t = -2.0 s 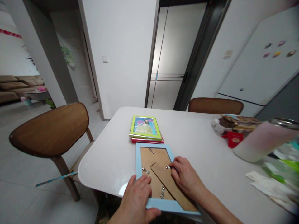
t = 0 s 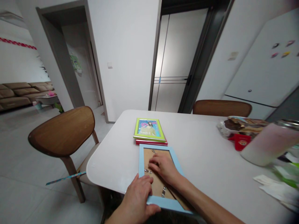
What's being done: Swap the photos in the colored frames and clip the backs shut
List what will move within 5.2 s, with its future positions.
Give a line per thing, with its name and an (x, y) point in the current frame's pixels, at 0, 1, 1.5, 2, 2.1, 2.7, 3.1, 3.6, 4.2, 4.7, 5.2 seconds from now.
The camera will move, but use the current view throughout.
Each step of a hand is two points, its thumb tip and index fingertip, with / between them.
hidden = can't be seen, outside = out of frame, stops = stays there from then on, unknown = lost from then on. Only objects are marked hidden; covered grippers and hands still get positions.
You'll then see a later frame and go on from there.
light blue picture frame: (160, 175) (156, 174) (174, 176) (229, 163) (222, 162) (207, 160) (204, 161) stops
lime green picture frame: (149, 129) (149, 129) (149, 129) (149, 129) (149, 129) (149, 129) (150, 129) (170, 142) (157, 179) (155, 178) (153, 178)
light brown backing board with stand: hidden hidden hidden hidden hidden hidden hidden hidden (157, 177) (151, 175) (151, 175)
photo of a girl in a yellow dress: (149, 129) (149, 129) (149, 129) (149, 129) (149, 129) (149, 129) (149, 129) (169, 142) hidden hidden hidden
left hand: (159, 214)/(155, 196) (156, 210)/(152, 194) (176, 220)/(169, 203) (193, 173)/(185, 166) (191, 172)/(188, 166) (177, 164)/(176, 152) (142, 143)/(141, 132) (162, 159)/(159, 148) (142, 174)/(136, 155) (134, 175)/(132, 158) (135, 176)/(132, 159)
right hand: (150, 162)/(151, 165) (168, 196)/(157, 197) (199, 181)/(192, 172) unknown

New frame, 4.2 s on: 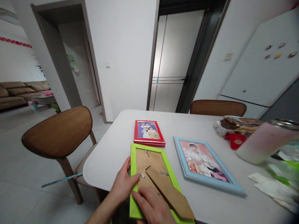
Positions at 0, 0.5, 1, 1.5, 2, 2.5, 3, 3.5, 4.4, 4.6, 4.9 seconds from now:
light brown backing board with stand: (154, 178) (148, 175) (148, 175) (148, 175) (148, 175) (148, 175) (148, 175) (135, 171) (100, 168) stops
photo of a girl in a yellow dress: hidden hidden hidden hidden hidden hidden hidden (156, 162) (154, 170) (150, 162) (127, 169)
left hand: (140, 175)/(134, 155) (132, 176)/(130, 158) (132, 177)/(130, 160) (131, 176)/(129, 160) (132, 176)/(129, 160) (132, 176)/(129, 161) (132, 176)/(130, 161) (127, 163)/(127, 161) (180, 208)/(172, 171) (155, 187)/(159, 165) (114, 178)/(113, 165)
right hand: (139, 218)/(131, 194) (165, 175)/(161, 169) (160, 165)/(157, 165) (145, 155)/(143, 155) (136, 172)/(136, 172) (154, 201)/(149, 199) (156, 185)/(150, 173) (152, 173)/(149, 162) (169, 164)/(173, 151) (170, 166)/(173, 153) (174, 168)/(173, 158)

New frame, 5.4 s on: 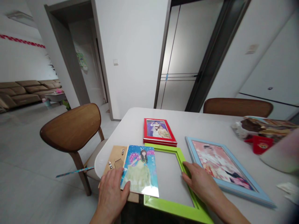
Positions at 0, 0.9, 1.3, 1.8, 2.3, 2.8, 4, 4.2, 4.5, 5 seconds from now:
light brown backing board with stand: (117, 163) (117, 163) (117, 163) (117, 163) (122, 167) (166, 174) (169, 173) stops
photo of a girl in a yellow dress: (141, 169) (157, 160) (174, 177) (169, 173) (169, 174) (169, 174) hidden hidden hidden hidden
left hand: (125, 180)/(124, 171) (149, 165)/(149, 156) (156, 196)/(155, 173) (158, 198)/(162, 180) (108, 185)/(113, 169) (154, 196)/(157, 179) (167, 214)/(164, 198) (167, 217)/(164, 199) (167, 217)/(164, 197) (166, 218)/(163, 197)
right hand: (185, 171)/(182, 164) (167, 160)/(163, 152) (184, 167)/(176, 155) (178, 160)/(177, 157) (123, 194)/(125, 171) (182, 198)/(172, 181) (185, 170)/(182, 172) (175, 161)/(170, 159) (161, 150)/(160, 152) (158, 157)/(157, 159)

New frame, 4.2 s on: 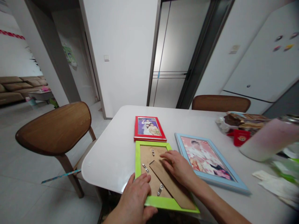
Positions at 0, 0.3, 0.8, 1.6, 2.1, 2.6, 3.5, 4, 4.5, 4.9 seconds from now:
lime green picture frame: (159, 172) (159, 173) (157, 173) (156, 172) (160, 175) (207, 157) (204, 154) (206, 157) stops
red picture frame: (149, 127) (149, 127) (149, 127) (149, 127) (149, 127) (149, 127) (149, 127) (152, 140) (151, 174) (151, 176)
light brown backing board with stand: (159, 171) (159, 171) (159, 171) (159, 171) (160, 173) (196, 159) hidden hidden hidden hidden
darker brown backing board with stand: hidden hidden hidden hidden hidden hidden hidden hidden (154, 169) (152, 175)
purple wedding photo with cream paper back: (149, 127) (149, 127) (149, 127) (149, 127) (149, 127) (149, 127) (149, 127) (152, 139) hidden hidden
left hand: (155, 216)/(152, 198) (155, 217)/(152, 197) (154, 217)/(151, 196) (153, 214)/(151, 196) (155, 215)/(155, 199) (225, 212)/(190, 166) (169, 150)/(167, 137) (154, 159)/(154, 148) (143, 166)/(138, 148) (133, 173)/(127, 155)
right hand: (163, 159)/(160, 157) (151, 149)/(150, 150) (148, 155)/(147, 158) (166, 197)/(154, 196) (188, 177)/(182, 165) (213, 164)/(205, 152) (212, 149)/(208, 142) (171, 148)/(174, 142) (164, 215)/(158, 187) (134, 207)/(128, 190)

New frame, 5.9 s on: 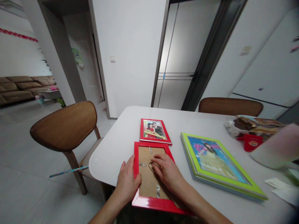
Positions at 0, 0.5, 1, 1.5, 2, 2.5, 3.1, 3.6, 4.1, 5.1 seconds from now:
red picture frame: (157, 175) (157, 175) (158, 173) (158, 173) (164, 177) (162, 176) (166, 176) (163, 174) stops
darker brown backing board with stand: (156, 173) (156, 173) (156, 173) (156, 173) (137, 161) (120, 169) (110, 164) stops
purple wedding photo with cream paper back: hidden hidden hidden hidden (164, 175) (164, 175) (161, 166) (134, 167) (135, 168) (167, 174)
left hand: (137, 173)/(136, 155) (138, 174)/(137, 156) (139, 173)/(138, 155) (140, 172)/(139, 155) (125, 155)/(126, 158) (108, 158)/(107, 155) (174, 196)/(180, 172) (120, 180)/(118, 169) (128, 185)/(127, 168) (142, 180)/(139, 162)
right hand: (154, 164)/(150, 161) (150, 155)/(148, 153) (163, 187)/(154, 184) (163, 178)/(157, 166) (167, 166)/(163, 157) (178, 171)/(176, 156) (176, 162)/(180, 148) (178, 169)/(173, 158) (158, 165)/(158, 155) (176, 163)/(170, 152)

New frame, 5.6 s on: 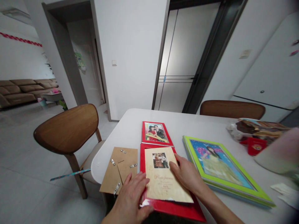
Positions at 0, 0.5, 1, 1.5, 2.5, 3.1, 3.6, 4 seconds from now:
darker brown backing board with stand: (121, 170) (124, 168) (163, 175) (163, 174) (162, 175) (162, 175) (162, 175) (163, 178)
left hand: (149, 209)/(149, 181) (114, 185)/(116, 169) (160, 202)/(158, 179) (166, 204)/(161, 181) (165, 219)/(157, 193) (165, 218)/(157, 197) outside/(157, 197) (165, 217)/(159, 192)
right hand: (173, 162)/(170, 157) (126, 189)/(127, 169) (179, 197)/(171, 181) (177, 184)/(171, 174) (172, 207)/(161, 198) (150, 171)/(147, 171) (156, 150)/(156, 153) (165, 145)/(164, 147)

